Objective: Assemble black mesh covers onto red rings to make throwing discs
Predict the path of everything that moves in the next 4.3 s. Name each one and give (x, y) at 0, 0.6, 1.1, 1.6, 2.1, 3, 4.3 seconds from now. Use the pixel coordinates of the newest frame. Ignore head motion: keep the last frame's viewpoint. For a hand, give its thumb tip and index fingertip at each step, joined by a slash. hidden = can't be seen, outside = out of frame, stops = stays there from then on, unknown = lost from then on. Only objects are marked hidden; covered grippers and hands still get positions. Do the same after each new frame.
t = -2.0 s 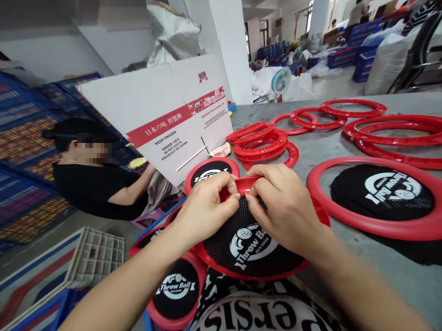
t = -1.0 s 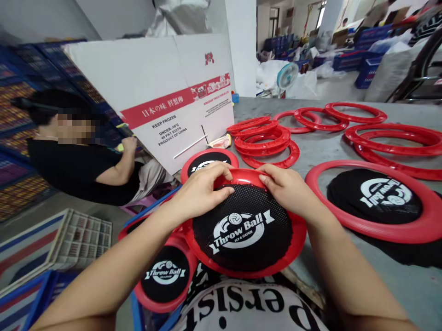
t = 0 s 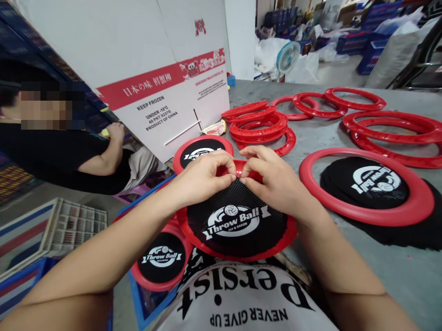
red ring with black Throw Ball mesh: (238, 210) (236, 210) (235, 213) (233, 216) (229, 209) (239, 185) (205, 202)
smooth light red outer ring: (366, 186) (366, 186) (366, 186) (366, 186) (366, 186) (366, 186) (353, 184)
left hand: (236, 176)/(232, 179) (235, 175)/(232, 178) (230, 176)/(231, 178) (232, 174)/(233, 176) (204, 158)/(215, 147) (192, 148)/(198, 151) (162, 194)/(172, 187)
right hand: (245, 178)/(245, 180) (246, 175)/(247, 180) (246, 178)/(248, 182) (248, 178)/(249, 179) (251, 170)/(252, 165) (270, 154)/(270, 149) (377, 207)/(389, 199)

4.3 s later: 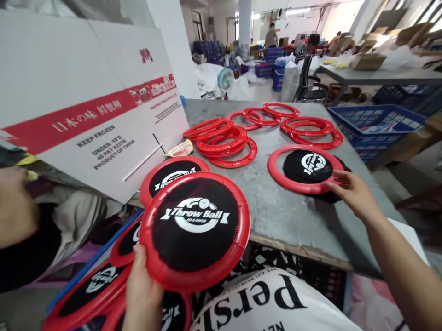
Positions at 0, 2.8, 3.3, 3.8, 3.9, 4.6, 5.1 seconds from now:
red ring with black Throw Ball mesh: (195, 230) (170, 296) (152, 309) (156, 305) (168, 307) (174, 300) (175, 310)
smooth light red outer ring: (306, 169) (140, 287) stops
left hand: (140, 244)/(150, 230) (109, 283)/(128, 287) (79, 299)/(102, 284) (82, 268)/(107, 254) (105, 258)/(124, 247) (120, 292)/(114, 291) (133, 276)/(128, 282)

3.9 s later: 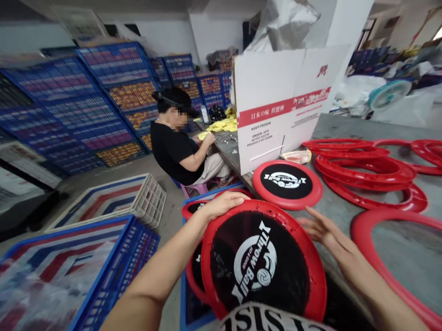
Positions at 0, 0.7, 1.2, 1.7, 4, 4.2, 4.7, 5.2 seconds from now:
red ring with black Throw Ball mesh: (262, 265) (268, 265) (281, 274) (281, 277) (238, 229) (229, 241) (253, 256) (268, 290)
smooth light red outer ring: (411, 268) (411, 268) (411, 268) (411, 268) hidden (418, 237) outside outside
left hand: (246, 197)/(248, 199) (243, 223)/(241, 220) (259, 222)/(256, 223) (261, 220)/(260, 222) (207, 197)/(210, 196) (204, 205)/(208, 204) (227, 205)/(231, 207) (271, 223)/(267, 225)
right hand: (318, 233)/(308, 211) (301, 230)/(295, 227) (270, 222)/(266, 221) (273, 218)/(273, 223) unknown

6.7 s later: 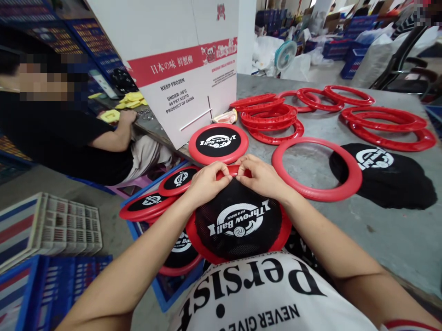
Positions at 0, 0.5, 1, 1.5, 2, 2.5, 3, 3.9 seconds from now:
red ring with black Throw Ball mesh: (238, 216) (239, 216) (243, 216) (248, 213) (250, 212) (252, 212) (251, 215) (263, 213)
left hand: (230, 176)/(226, 177) (230, 176)/(228, 178) (229, 176)/(234, 172) (237, 179)/(240, 174) (244, 178)/(241, 178) (244, 176)/(241, 177) (242, 175)/(242, 175) (226, 204)/(229, 203)
right hand: (239, 176)/(241, 178) (241, 176)/(242, 178) (249, 171)/(248, 171) (248, 176)/(247, 179) (248, 176)/(249, 177) (250, 173)/(251, 176) (251, 172)/(252, 175) (272, 172)/(269, 164)

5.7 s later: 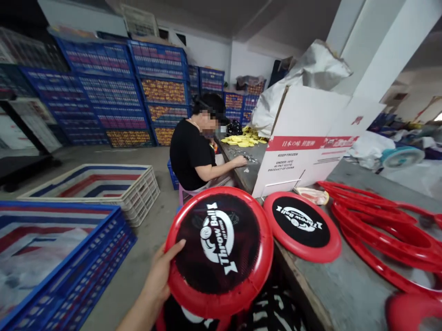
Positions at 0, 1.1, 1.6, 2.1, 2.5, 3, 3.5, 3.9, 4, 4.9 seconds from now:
red ring with black Throw Ball mesh: (220, 250) hidden hidden (215, 283) (235, 305) (248, 316) outside outside outside outside
smooth light red outer ring: hidden (269, 239) (246, 259) (220, 283) (241, 303) (255, 310) outside outside outside outside

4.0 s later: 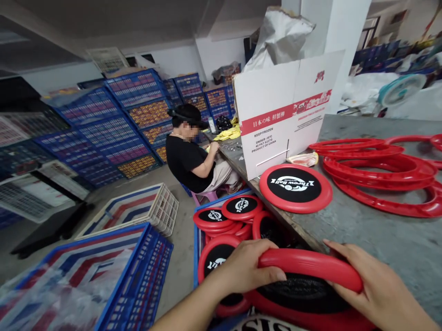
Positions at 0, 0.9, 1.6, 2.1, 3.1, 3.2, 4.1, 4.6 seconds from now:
red ring with black Throw Ball mesh: (304, 290) (311, 296) (300, 289) outside outside (304, 321) (294, 299) (293, 280)
smooth light red outer ring: (306, 284) (313, 290) (301, 288) outside (311, 327) (302, 314) (295, 294) (294, 277)
left hand: (291, 280)/(282, 260) (297, 284)/(287, 264) (277, 295)/(272, 258) outside/(301, 308) unknown
right hand: (330, 273)/(322, 246) (338, 277)/(329, 256) (330, 281)/(340, 264) (356, 325)/(389, 306) (349, 310)/(361, 286) (345, 300)/(353, 276) (336, 290)/(335, 273) (316, 308)/(310, 285)

